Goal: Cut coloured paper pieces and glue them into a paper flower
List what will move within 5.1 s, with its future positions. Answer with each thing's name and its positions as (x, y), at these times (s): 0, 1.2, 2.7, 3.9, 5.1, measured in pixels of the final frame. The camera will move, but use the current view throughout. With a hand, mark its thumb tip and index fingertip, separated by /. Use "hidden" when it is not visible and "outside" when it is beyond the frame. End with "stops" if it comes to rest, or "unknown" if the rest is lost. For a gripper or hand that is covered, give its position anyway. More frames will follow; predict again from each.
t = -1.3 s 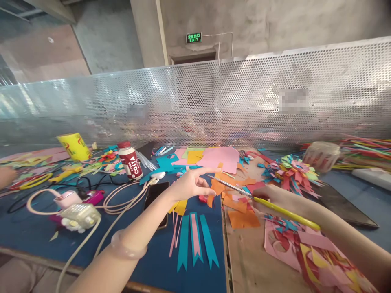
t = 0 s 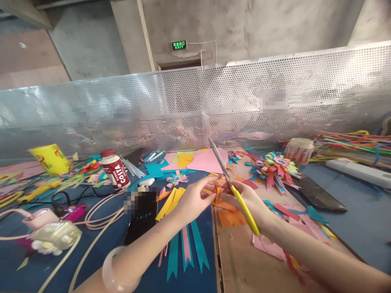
scissors with yellow and red handles: (231, 187) (235, 188) (240, 186) (242, 192) hidden
small orange paper strip: (218, 191) (215, 186) (203, 177) (197, 178) (204, 190)
left hand: (217, 195)/(222, 179) (218, 196)/(213, 179) (202, 183)/(205, 173) (200, 185)/(201, 168) (205, 195)/(208, 174)
right hand: (220, 197)/(220, 189) (224, 191)/(226, 188) (234, 191)/(240, 191) (245, 200)/(251, 204) unknown

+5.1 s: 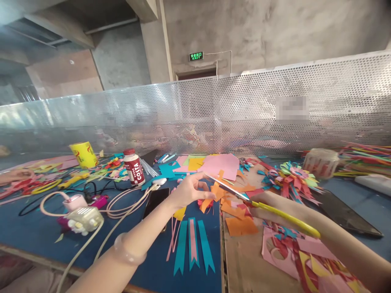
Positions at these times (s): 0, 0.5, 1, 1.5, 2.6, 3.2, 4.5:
scissors with yellow and red handles: hidden (252, 203) (250, 203) (251, 202) (248, 191) (247, 198) (246, 195)
small orange paper strip: (214, 192) (214, 191) (216, 191) (217, 190) (209, 185) (220, 191) (228, 197)
left hand: (215, 197)/(218, 178) (213, 198)/(215, 178) (217, 200)/(216, 173) (217, 198)/(216, 172) (214, 185)/(210, 177) (222, 192)/(222, 190) (229, 206)/(228, 197)

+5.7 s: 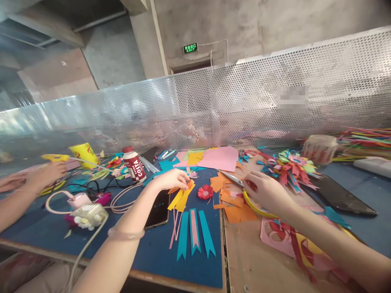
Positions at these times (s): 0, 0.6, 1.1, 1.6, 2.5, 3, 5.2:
scissors with yellow and red handles: (243, 186) (247, 186) (244, 181) (244, 159) (302, 148) (288, 165) (285, 170)
small orange paper strip: (189, 184) (192, 194) stops
short pale yellow-green stick: hidden hidden hidden hidden (227, 167) (229, 165) (246, 176)
left hand: (188, 189)/(190, 183) (189, 180)/(186, 181) (239, 182)/(238, 191) unknown
right hand: (245, 181)/(248, 189) (249, 191)/(259, 194) (247, 184)/(261, 193) (250, 170)/(255, 173) (285, 162)/(288, 153) (276, 175)/(276, 166) (272, 178)/(273, 170)

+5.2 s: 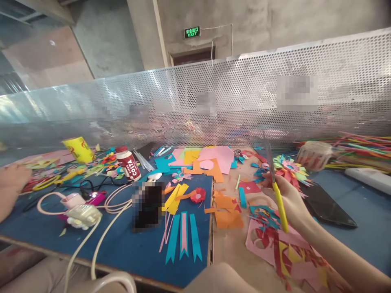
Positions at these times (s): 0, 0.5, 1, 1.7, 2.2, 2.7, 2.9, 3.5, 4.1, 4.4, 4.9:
scissors with yellow and red handles: (275, 184) (271, 186) (267, 188) (271, 185) (230, 168) (211, 151) (209, 152) (231, 176) (222, 195) stops
large orange paper sheet with cut-outs: (209, 171) (216, 171) (216, 170) (224, 166) (205, 174) (189, 167) (192, 167) (187, 156) (176, 157) (176, 155) (180, 159)
right hand: (262, 188)/(264, 179) (263, 194)/(263, 186) (262, 196)/(264, 190) (256, 188)/(257, 184) (212, 173)/(216, 176) (197, 159)/(204, 163) (197, 163)/(202, 161) (219, 181)/(226, 183) (215, 195)/(223, 202) (213, 195)/(221, 203) (214, 195)/(219, 203)

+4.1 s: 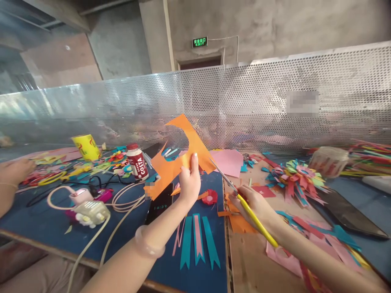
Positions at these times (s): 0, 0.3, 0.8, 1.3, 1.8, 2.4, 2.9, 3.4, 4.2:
large orange paper sheet with cut-outs: (191, 155) (191, 152) (194, 157) (196, 158) (197, 158) (196, 158) (195, 159) (196, 158) (195, 163)
left hand: (197, 157)/(195, 175) (203, 159)/(199, 177) (207, 164)/(208, 176) (205, 166)/(208, 167) (205, 167)/(209, 168) (206, 166)/(208, 166) (205, 165)/(209, 168) (210, 161)/(206, 177) (212, 163)/(208, 179)

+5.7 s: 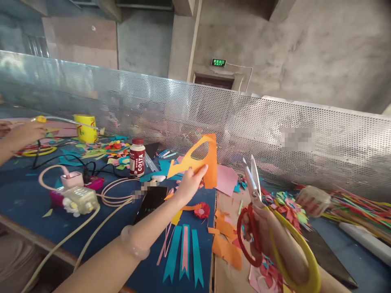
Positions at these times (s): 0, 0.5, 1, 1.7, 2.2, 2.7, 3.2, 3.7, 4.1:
scissors with yellow and red handles: (260, 207) (247, 221) (252, 214) (254, 216) (254, 216) (254, 217) (249, 216) (240, 235) (242, 236)
large orange paper sheet with cut-outs: (199, 164) (201, 165) (193, 183) (198, 197) (198, 198) (198, 197) (204, 170) (210, 157) (215, 166)
left hand: (208, 166)/(205, 173) (207, 168)/(206, 170) (192, 192)/(188, 190) (199, 196)/(193, 194) (200, 197)/(192, 196) (200, 197)/(192, 195) (206, 168)/(206, 168) (212, 163)/(211, 163) (221, 172)/(216, 169)
right hand: (251, 206)/(248, 227) (238, 224)/(237, 246) (247, 216)/(243, 235) (249, 217)/(246, 237) (250, 219)/(246, 238) (250, 218)/(247, 240) (246, 217)/(240, 239) (232, 233)/(227, 232) (231, 238)/(233, 246)

